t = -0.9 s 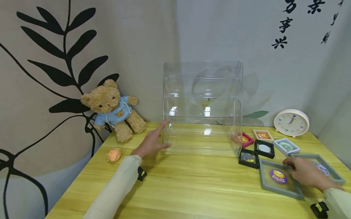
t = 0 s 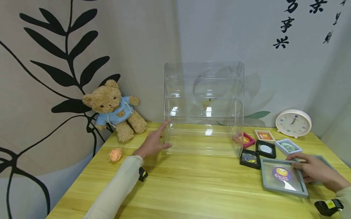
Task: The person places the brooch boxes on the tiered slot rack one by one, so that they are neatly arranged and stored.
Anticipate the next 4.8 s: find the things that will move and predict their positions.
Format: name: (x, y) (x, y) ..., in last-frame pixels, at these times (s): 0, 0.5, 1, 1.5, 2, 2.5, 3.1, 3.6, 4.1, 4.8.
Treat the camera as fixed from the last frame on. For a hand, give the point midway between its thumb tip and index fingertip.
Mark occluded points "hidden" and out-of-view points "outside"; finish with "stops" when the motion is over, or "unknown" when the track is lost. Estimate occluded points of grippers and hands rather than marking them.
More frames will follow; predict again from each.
gray brooch box with yellow and purple cartoon badge: (283, 176) (278, 171) (260, 149) (248, 124) (237, 91) (223, 58) (213, 61) (204, 65) (194, 64) (184, 64)
right hand: (284, 162) (286, 154) (270, 133) (256, 110) (245, 79) (229, 45) (213, 50) (208, 56) (197, 56) (194, 64)

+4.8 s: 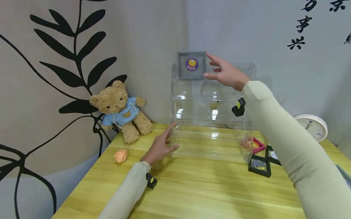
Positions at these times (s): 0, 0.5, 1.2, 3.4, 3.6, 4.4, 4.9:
gray brooch box with purple and white badge: (346, 176) (346, 176) (346, 176) hidden hidden (315, 160) (297, 138)
right hand: (202, 65) (240, 102) (306, 143) unknown

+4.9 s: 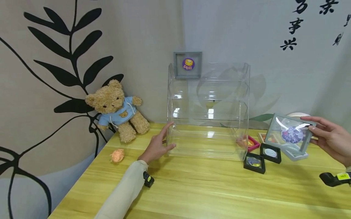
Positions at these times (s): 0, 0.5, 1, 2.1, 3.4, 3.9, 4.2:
gray brooch box with purple and white badge: (290, 134) (275, 119) (257, 95) (223, 57) (219, 65) stops
right hand: (300, 122) (284, 105) (263, 80) (225, 45) (224, 52) (238, 63) (256, 86)

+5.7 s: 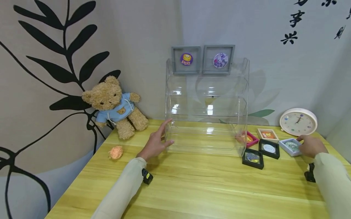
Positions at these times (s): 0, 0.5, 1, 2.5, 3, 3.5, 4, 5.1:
white brooch box with green badge: hidden hidden (288, 126) (223, 82) (213, 79) (202, 83) (191, 85) (187, 85)

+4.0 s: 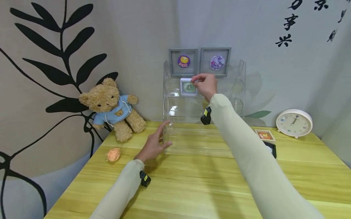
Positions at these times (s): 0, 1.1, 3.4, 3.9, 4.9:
black brooch box with pale blue badge: (271, 149) (271, 149) hidden (263, 122) (222, 83)
right hand: (190, 83) (239, 117) unknown

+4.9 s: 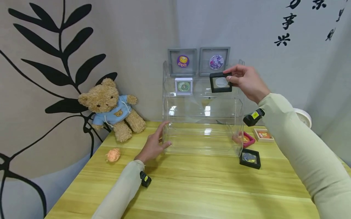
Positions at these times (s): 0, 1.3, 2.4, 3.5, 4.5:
black brooch box with pale blue badge: (221, 82) (205, 87) (201, 87) stops
black brooch box with blue and yellow badge: (250, 158) (250, 158) (250, 158) (250, 158) (258, 143)
right hand: (221, 76) (206, 81) (243, 106) (250, 153) (257, 134)

